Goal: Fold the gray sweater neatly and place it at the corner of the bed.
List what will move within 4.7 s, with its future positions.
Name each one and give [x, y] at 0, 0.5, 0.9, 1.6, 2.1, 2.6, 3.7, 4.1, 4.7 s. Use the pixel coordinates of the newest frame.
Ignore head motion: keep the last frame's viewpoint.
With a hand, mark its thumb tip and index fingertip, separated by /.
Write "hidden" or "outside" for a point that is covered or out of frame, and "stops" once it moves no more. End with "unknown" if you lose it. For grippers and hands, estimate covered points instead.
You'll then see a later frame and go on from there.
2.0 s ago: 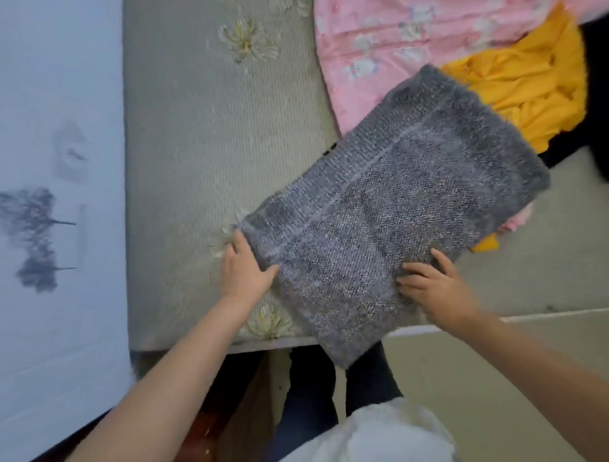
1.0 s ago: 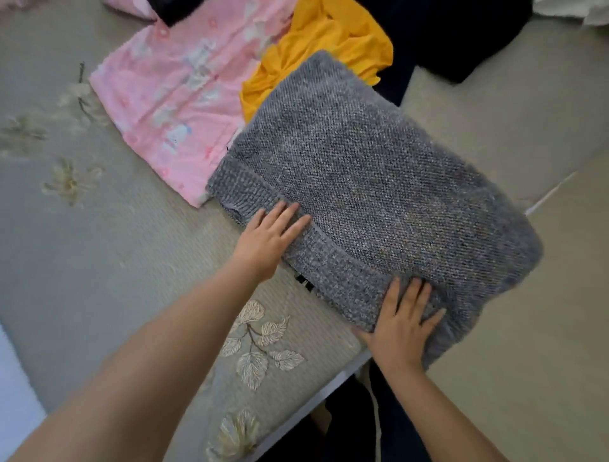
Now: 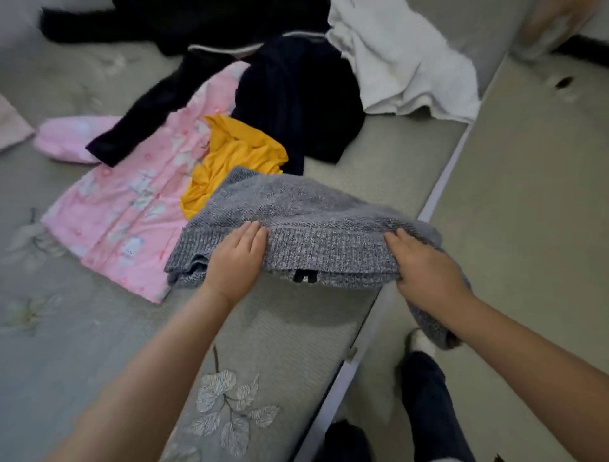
gray knit sweater: [314, 233] [426, 140] outside outside outside outside outside outside outside
left hand: [250, 250]/[251, 243] [451, 29]/outside outside outside outside outside outside outside outside
right hand: [397, 268]/[383, 222] outside outside outside outside outside outside outside outside

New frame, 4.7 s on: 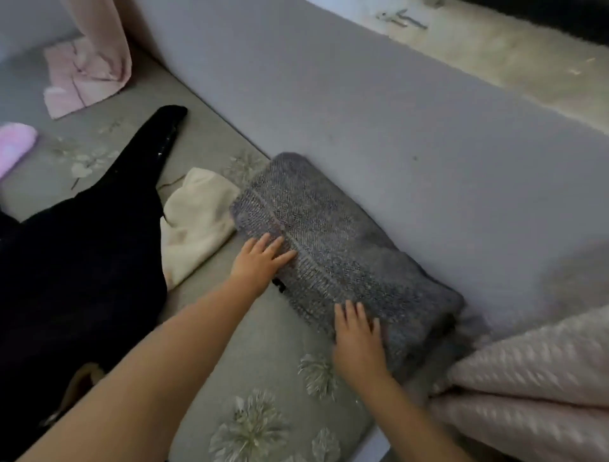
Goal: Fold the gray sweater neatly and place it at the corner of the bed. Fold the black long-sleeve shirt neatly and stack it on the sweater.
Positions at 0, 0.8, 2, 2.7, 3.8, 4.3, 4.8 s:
black long-sleeve polo shirt: [62, 410] [62, 410] outside outside [137, 428] [148, 429] [160, 447]
left hand: [271, 266]/[296, 242] [175, 384]/[179, 358] outside outside [144, 356]/[145, 335] [145, 365]/[144, 360] [163, 400]/[165, 390]
right hand: [331, 336]/[339, 296] [220, 406]/[224, 383] outside outside [252, 347]/[278, 327] [266, 388]/[269, 379] [271, 384]/[288, 387]

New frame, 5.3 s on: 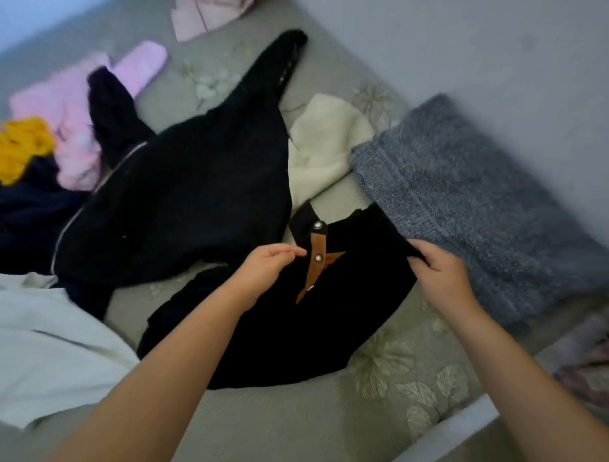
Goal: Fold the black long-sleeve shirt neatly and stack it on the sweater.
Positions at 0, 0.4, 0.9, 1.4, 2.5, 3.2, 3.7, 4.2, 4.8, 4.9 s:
black long-sleeve polo shirt: [290, 319] [249, 325] hidden outside outside hidden hidden [105, 394] [220, 325] [220, 325]
left hand: [293, 257]/[308, 257] [180, 243]/[157, 226] unknown
right hand: [409, 258]/[393, 242] [431, 202]/[435, 217] unknown

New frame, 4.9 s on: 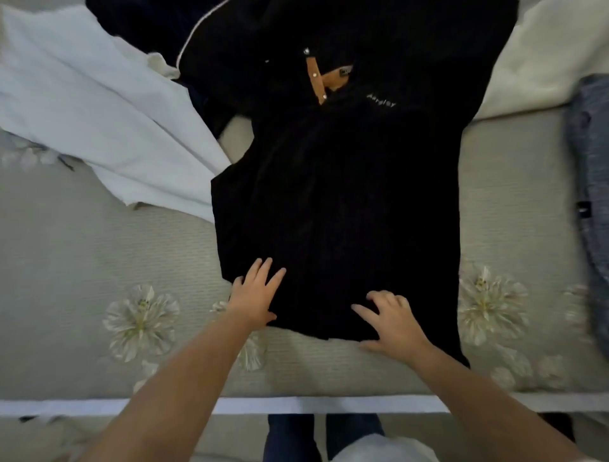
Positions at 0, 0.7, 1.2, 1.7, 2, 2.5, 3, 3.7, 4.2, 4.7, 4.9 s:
black long-sleeve polo shirt: [343, 205] [329, 235] [317, 266] [330, 253] [329, 246] [358, 251] [356, 250] [342, 256] [333, 254] [319, 237] [314, 247]
left hand: [276, 310]/[281, 263] [172, 370]/[208, 351] [205, 381]/[230, 386] [300, 318]/[307, 310] [344, 259]/[350, 244] [368, 236]/[367, 204] [372, 246]/[366, 211] [341, 216]/[336, 195] [202, 196]/[208, 202] [148, 218]/[146, 205] [179, 228]/[170, 223]
right hand: [356, 341]/[352, 299] [445, 434]/[427, 404] [401, 431]/[399, 446] [415, 309]/[422, 305] [419, 215]/[432, 221] [493, 213]/[502, 232] [472, 239]/[473, 241] [480, 230]/[497, 204] [300, 250]/[292, 224] [293, 242]/[302, 233] [266, 222]/[280, 213]

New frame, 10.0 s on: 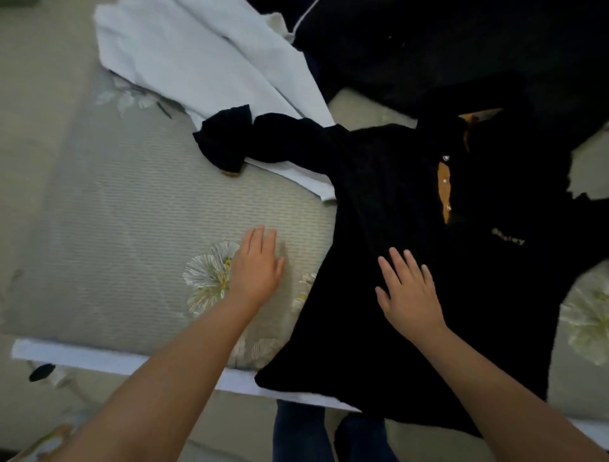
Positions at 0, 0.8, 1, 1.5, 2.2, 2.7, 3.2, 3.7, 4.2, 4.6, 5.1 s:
black long-sleeve polo shirt: [442, 267] [420, 247] [436, 258] [418, 274] [412, 279] [410, 279] [409, 279] [414, 272] stops
left hand: [279, 252]/[266, 223] [199, 128]/[208, 144] [282, 100]/[287, 110] [487, 232]/[484, 197] [365, 205]/[360, 200] [371, 202]/[373, 194] [370, 192]/[373, 192] [369, 148]/[357, 152] [404, 177]/[384, 174] [366, 187]/[358, 193] [357, 187]/[347, 193]
right hand: [375, 283]/[380, 251] [342, 215]/[355, 194] [369, 211]/[373, 189] [572, 290]/[568, 280] outside [578, 237]/[595, 240] [581, 274]/[606, 255] [599, 227]/[585, 225] [578, 214]/[597, 215] [576, 244]/[578, 249] [605, 246]/[602, 253]

